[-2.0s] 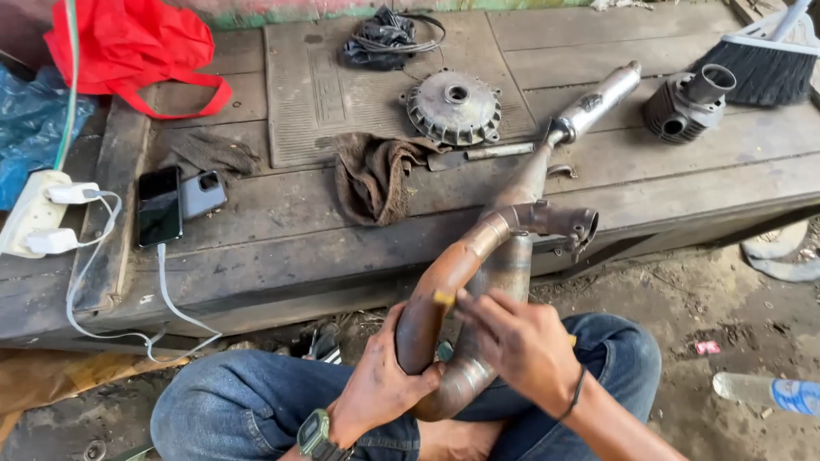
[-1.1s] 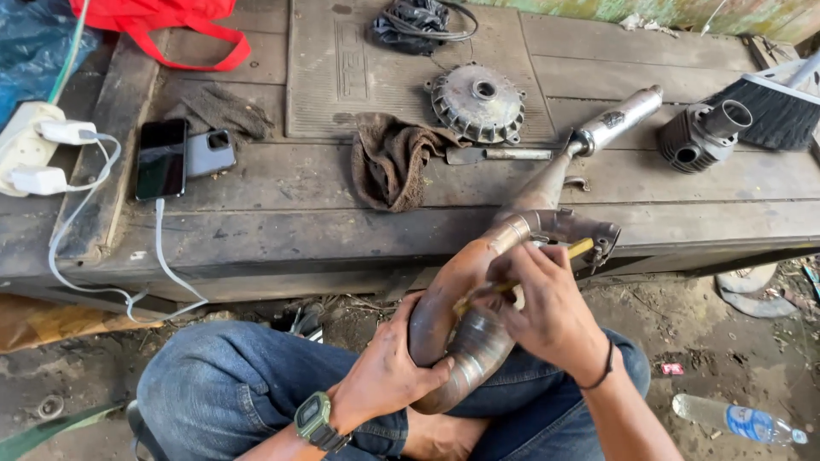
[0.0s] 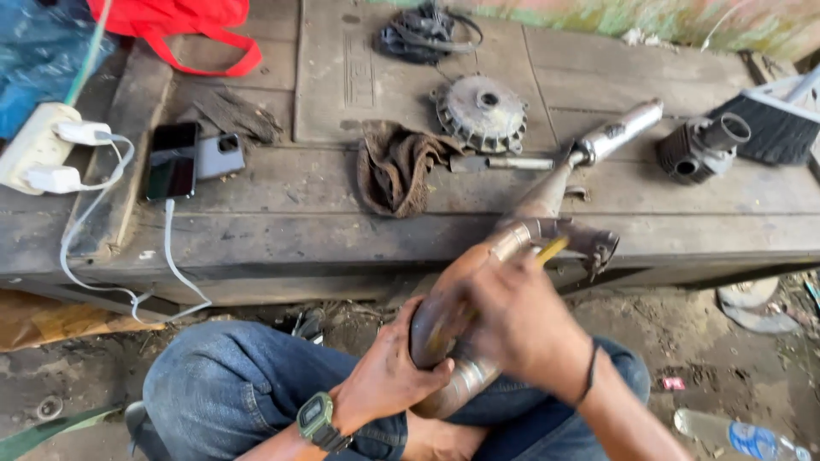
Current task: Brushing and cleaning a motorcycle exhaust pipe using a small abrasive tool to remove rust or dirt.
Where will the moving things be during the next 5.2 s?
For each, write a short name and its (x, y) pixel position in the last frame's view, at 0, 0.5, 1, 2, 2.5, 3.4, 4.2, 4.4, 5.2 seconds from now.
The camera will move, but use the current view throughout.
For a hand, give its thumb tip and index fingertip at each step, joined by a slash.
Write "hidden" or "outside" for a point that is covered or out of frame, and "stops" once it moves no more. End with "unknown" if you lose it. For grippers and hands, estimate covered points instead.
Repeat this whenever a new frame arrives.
small yellow-handled wire brush: (510, 284) (517, 268) (523, 283) (528, 268) (526, 268) (504, 296) (515, 278) (503, 292) (512, 286)
right hand: (475, 326)/(464, 301) (461, 297)/(473, 279) (496, 313)/(484, 287) (476, 292)/(499, 267) (488, 295)/(492, 260) (468, 319)/(479, 304) (502, 299)/(486, 279) (481, 326)/(481, 302) (490, 316)/(484, 292)

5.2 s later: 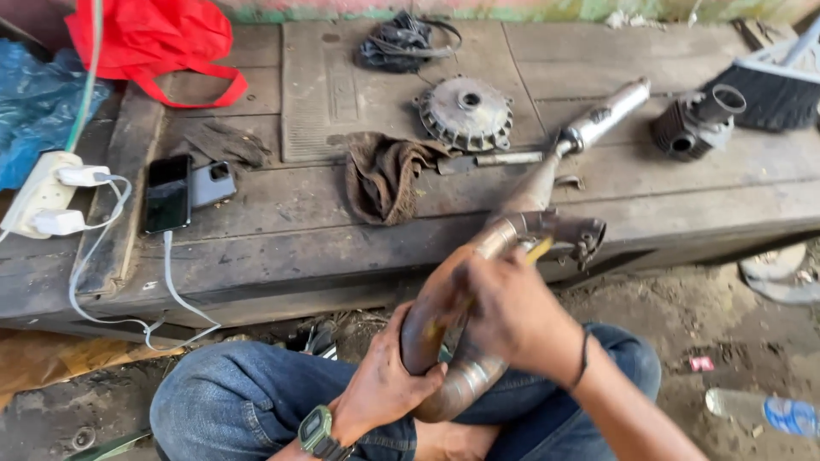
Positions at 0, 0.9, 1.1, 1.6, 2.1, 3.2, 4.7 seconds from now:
rusty motorcycle exhaust pipe: (518, 218) (521, 218) (521, 219) (522, 218) (518, 216) (534, 216) (538, 217)
small yellow-handled wire brush: (493, 284) (509, 263) (511, 263) (517, 273) (514, 280) (486, 308) (499, 297)
left hand: (445, 364)/(430, 305) (450, 365)/(431, 303) (448, 368)/(428, 306) (451, 364)/(430, 302) (451, 361)/(426, 300) (450, 361)/(421, 303) (448, 361)/(406, 302)
right hand: (475, 317)/(466, 293) (452, 290)/(473, 265) (465, 286)/(478, 260) (476, 297)/(497, 277) (479, 297)/(494, 281) (456, 321)/(477, 319) (466, 308)/(486, 305)

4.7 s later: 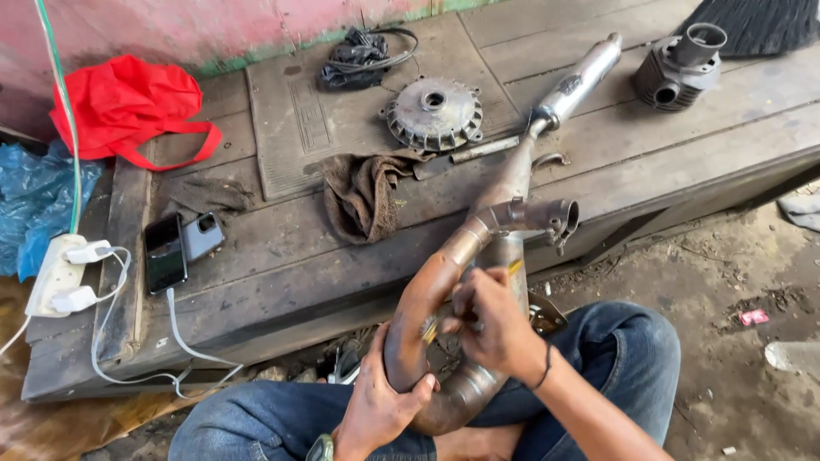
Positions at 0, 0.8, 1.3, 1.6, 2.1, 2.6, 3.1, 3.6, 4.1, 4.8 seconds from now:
small yellow-handled wire brush: (471, 300) (467, 304) (463, 309) (485, 279) (482, 272) (477, 275) (481, 283) (482, 302) (472, 326) (487, 297)
left hand: (433, 373)/(389, 320) (431, 375)/(384, 321) (432, 378)/(408, 320) (431, 379)/(398, 318) (433, 378)/(392, 320) (432, 381)/(404, 322) (431, 382)/(409, 322) (430, 386)/(397, 322) (431, 383)/(411, 326) (431, 380)/(383, 324)
right hand: (440, 318)/(461, 310) (435, 320)/(454, 311) (415, 332)/(430, 297) (460, 301)/(462, 288) (431, 300)/(436, 292) (422, 305)/(434, 295) (445, 314)/(444, 301) (438, 324)/(453, 307) (451, 352)/(447, 344) (463, 307)/(468, 313)

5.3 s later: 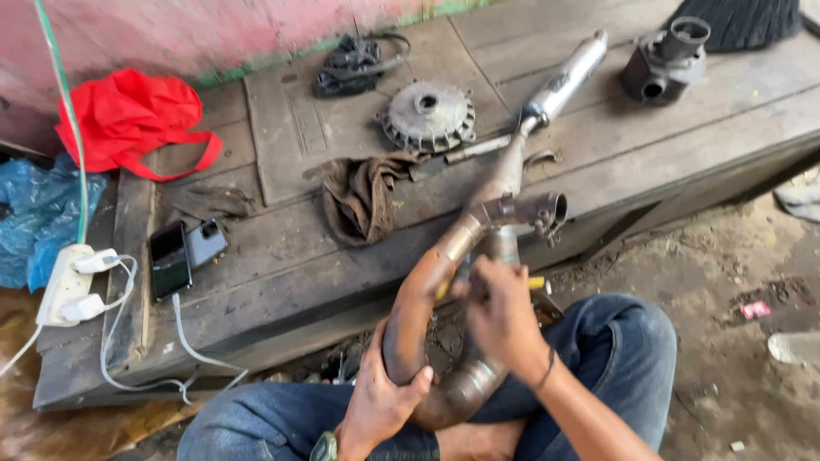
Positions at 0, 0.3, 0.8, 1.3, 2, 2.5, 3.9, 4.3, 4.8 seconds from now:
small yellow-handled wire brush: (489, 287) (474, 308) (486, 293) (488, 272) (482, 271) (464, 290) (503, 277) (473, 315) (466, 322)
right hand: (479, 299)/(470, 300) (445, 319)/(461, 325) (456, 314)/(450, 313) (464, 293)/(464, 294) (443, 301)/(440, 294) (426, 322)/(428, 312) (474, 259)/(488, 278) (453, 307)/(464, 315) (446, 303)/(457, 319)

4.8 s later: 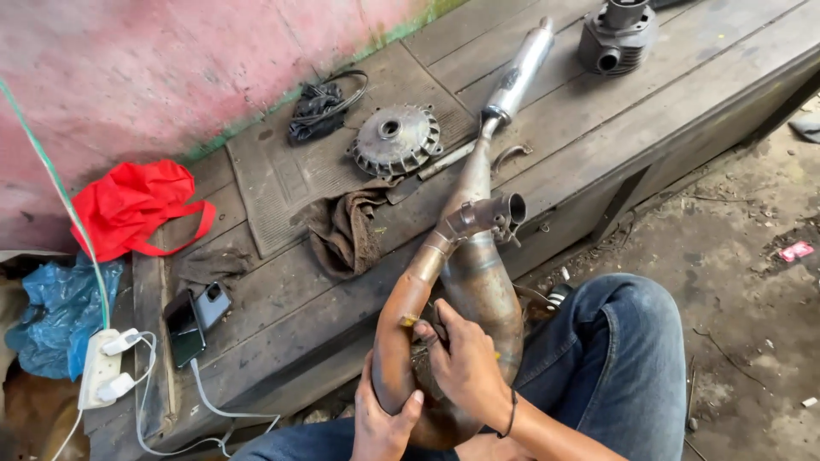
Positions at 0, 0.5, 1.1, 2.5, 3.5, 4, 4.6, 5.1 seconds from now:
rusty motorcycle exhaust pipe: (468, 220) (472, 218) (477, 219) (474, 225) (477, 246) (462, 253) stops
small yellow-handled wire brush: (446, 337) (463, 310) (477, 305) (496, 296) (518, 300) (505, 336) (499, 345) (489, 347)
left hand: (419, 392)/(367, 358) (421, 373)/(381, 320) (445, 274)/(415, 237) (439, 392)/(419, 366) (476, 424)/(432, 385) (472, 424)/(441, 391) (475, 433)/(449, 389) (472, 433)/(448, 385)
right hand: (423, 322)/(437, 335) (469, 309)/(466, 306) (480, 303)/(480, 300) (494, 303)/(482, 289) (494, 297)/(492, 285) (482, 340)/(477, 327) (477, 352)/(473, 342) (472, 356)/(456, 344)

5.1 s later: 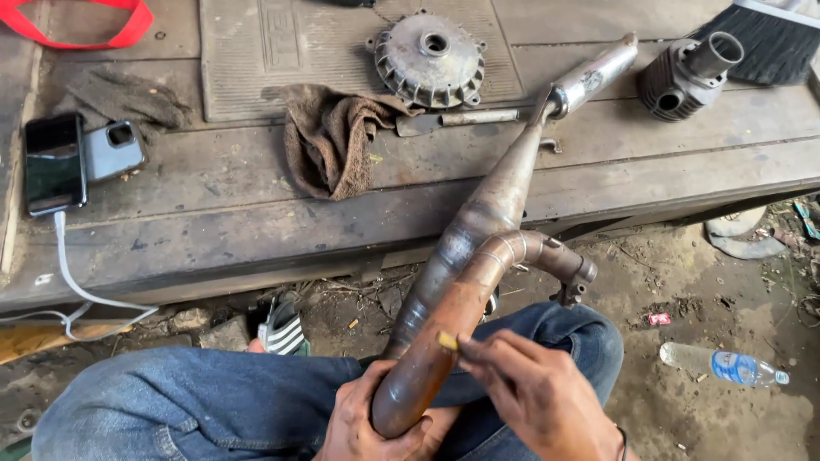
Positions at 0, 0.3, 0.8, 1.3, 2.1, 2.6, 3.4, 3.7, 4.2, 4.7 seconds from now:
rusty motorcycle exhaust pipe: (479, 230) (474, 234) (472, 233) (467, 236) (457, 241) (479, 230) (481, 230) (494, 224) stops
small yellow-handled wire brush: (502, 365) (510, 345) (505, 355) (510, 345) (498, 387) (502, 381) (533, 330) (541, 335) (526, 331) (530, 351)
left hand: (422, 430)/(406, 369) (437, 431)/(397, 370) (447, 402)/(387, 366) (442, 421)/(394, 362) (424, 428)/(400, 370) (436, 434)/(396, 362) (422, 426)/(387, 369) (427, 418)/(376, 370) stops
right hand: (477, 367)/(461, 346) (478, 346)/(460, 328) (478, 360)/(452, 338) (471, 291)/(469, 289) (445, 394)/(441, 367) (476, 377)/(457, 345) (504, 325)/(494, 300) (509, 325)/(496, 315) (499, 323)/(490, 307) (508, 342)/(496, 347)

